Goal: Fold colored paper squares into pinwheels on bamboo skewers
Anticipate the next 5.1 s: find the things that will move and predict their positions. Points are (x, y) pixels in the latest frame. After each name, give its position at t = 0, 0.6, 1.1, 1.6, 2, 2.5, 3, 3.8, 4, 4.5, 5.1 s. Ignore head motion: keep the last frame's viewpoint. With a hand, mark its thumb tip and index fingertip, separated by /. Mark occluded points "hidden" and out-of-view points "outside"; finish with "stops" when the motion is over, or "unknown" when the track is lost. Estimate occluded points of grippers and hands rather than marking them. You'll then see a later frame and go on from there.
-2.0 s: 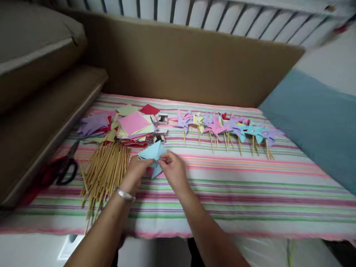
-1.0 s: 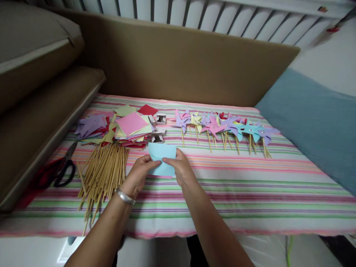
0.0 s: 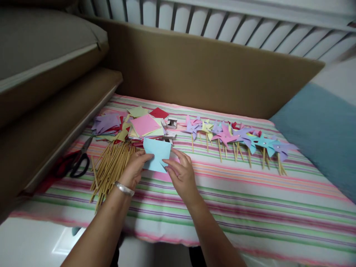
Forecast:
light blue pinwheel paper: (157, 155) (164, 156) (166, 159) (164, 159) (163, 158) (163, 159) (171, 173) (175, 162) (173, 162) (160, 157) (158, 156)
left hand: (156, 155)/(154, 155) (166, 160)/(163, 161) (168, 163)/(166, 164) (169, 165)/(165, 164) (167, 162)/(165, 163) (168, 164)/(165, 163) (170, 176)/(170, 174) (175, 163)/(173, 162) (174, 162)/(173, 161) (161, 157)/(159, 154) (159, 157)/(157, 155)
right hand: (169, 166)/(163, 160) (166, 166)/(166, 168) (167, 167)/(168, 168) (168, 167)/(168, 168) (166, 166)/(167, 167) (167, 167)/(167, 168) (173, 173)/(171, 159) (177, 161)/(180, 154) (175, 161)/(178, 154) (175, 163)/(176, 151) (168, 171)/(164, 171)

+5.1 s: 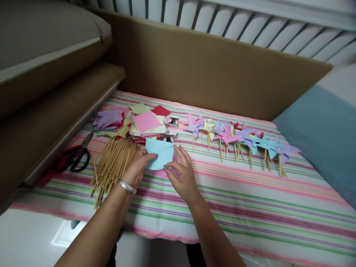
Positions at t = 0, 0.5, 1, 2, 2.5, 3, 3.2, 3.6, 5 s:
light blue pinwheel paper: (160, 154) (165, 157) (166, 159) (172, 173) (174, 171) (172, 161) (170, 162) (159, 156) (163, 159)
left hand: (160, 155)/(158, 153) (166, 161)/(164, 158) (167, 164)/(167, 163) (170, 174)/(170, 174) (172, 170)/(170, 165) (174, 162)/(174, 160) (172, 162)/(171, 159) (159, 154)/(158, 151) (166, 161)/(165, 158)
right hand: (168, 168)/(164, 168) (168, 166)/(166, 166) (168, 165)/(167, 166) (173, 170)/(173, 151) (173, 171)/(173, 153) (174, 161)/(179, 149) (172, 161)/(176, 151) (177, 163)/(173, 153) (167, 165)/(167, 166)

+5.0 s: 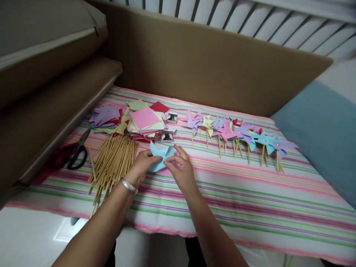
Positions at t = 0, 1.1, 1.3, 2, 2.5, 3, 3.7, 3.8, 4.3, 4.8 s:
light blue pinwheel paper: (161, 156) (164, 160) (168, 165) (174, 162) (169, 157) (155, 150) (155, 152) (155, 152) (159, 155) (157, 155)
left hand: (164, 158)/(163, 155) (166, 161)/(165, 159) (167, 166)/(167, 165) (172, 158)/(170, 152) (172, 158)/(172, 156) (157, 150)/(155, 149) unknown
right hand: (166, 162)/(166, 163) (169, 161)/(170, 158) (173, 163)/(172, 150) (177, 160)/(179, 148) (172, 157)/(174, 149) (168, 161)/(167, 153) (167, 164)/(163, 157) (167, 165)/(161, 160) (165, 163)/(164, 162) (166, 166)/(161, 162)

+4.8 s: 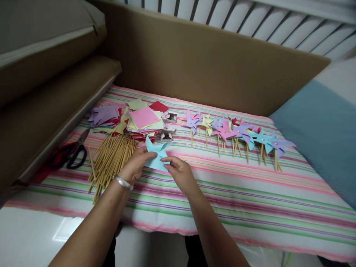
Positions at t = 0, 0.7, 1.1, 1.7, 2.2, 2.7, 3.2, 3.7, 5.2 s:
light blue pinwheel paper: (157, 154) (157, 154) (162, 156) (163, 157) (163, 158) (164, 157) (167, 158) (165, 158) (129, 142)
left hand: (160, 153)/(159, 152) (160, 155)/(159, 153) (166, 159)/(167, 155) (168, 160)/(168, 157) (168, 160)/(169, 157) (165, 157)/(165, 157) (169, 158)/(169, 156) (168, 158)/(166, 156) (130, 142)/(133, 140)
right hand: (166, 165)/(161, 161) (166, 164)/(162, 162) (166, 160)/(165, 163) (168, 160)/(169, 162) (168, 160)/(169, 162) (170, 158)/(173, 156) (168, 161)/(169, 162) (169, 159)/(168, 161) (167, 133)/(170, 136)

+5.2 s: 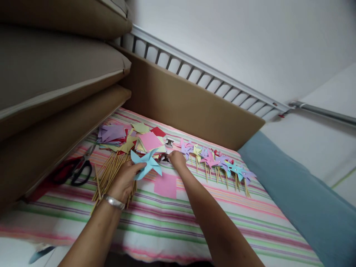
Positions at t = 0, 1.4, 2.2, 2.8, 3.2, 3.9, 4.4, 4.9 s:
light blue pinwheel paper: (147, 162) (160, 172) (174, 173) stops
small metal pin: hidden (183, 181) (177, 177) stops
left hand: (150, 162)/(150, 160) (163, 172)/(159, 170) (178, 173)/(176, 171) (177, 174)/(175, 172) stops
right hand: (168, 157)/(169, 160) (184, 181)/(181, 181) (179, 178)/(177, 177) (175, 177)/(174, 176) (177, 176)/(175, 176) stops

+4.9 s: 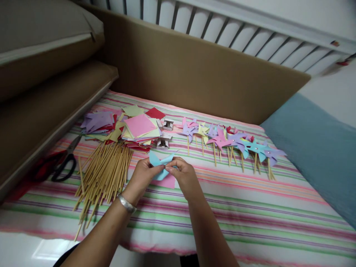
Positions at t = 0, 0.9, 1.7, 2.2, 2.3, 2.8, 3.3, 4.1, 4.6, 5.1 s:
light blue pinwheel paper: (162, 164) (163, 166) (163, 165) (163, 163) (157, 160) (94, 134) (88, 136) (156, 169) (171, 171) (168, 169)
bamboo skewer: hidden hidden hidden hidden hidden hidden hidden (161, 161) (170, 159) (167, 159)
left hand: (166, 165)/(165, 162) (168, 166)/(167, 163) (168, 166)/(168, 163) (165, 164)/(163, 161) (158, 158)/(156, 154) (100, 138)/(95, 138) (96, 139)/(90, 138) (156, 166)/(155, 165) (170, 165)/(171, 165) (165, 164)/(167, 163)
right hand: (167, 166)/(166, 168) (166, 167)/(167, 167) (168, 165)/(169, 164) (171, 163)/(171, 162) (173, 161)/(173, 159) (125, 158)/(128, 162) unknown

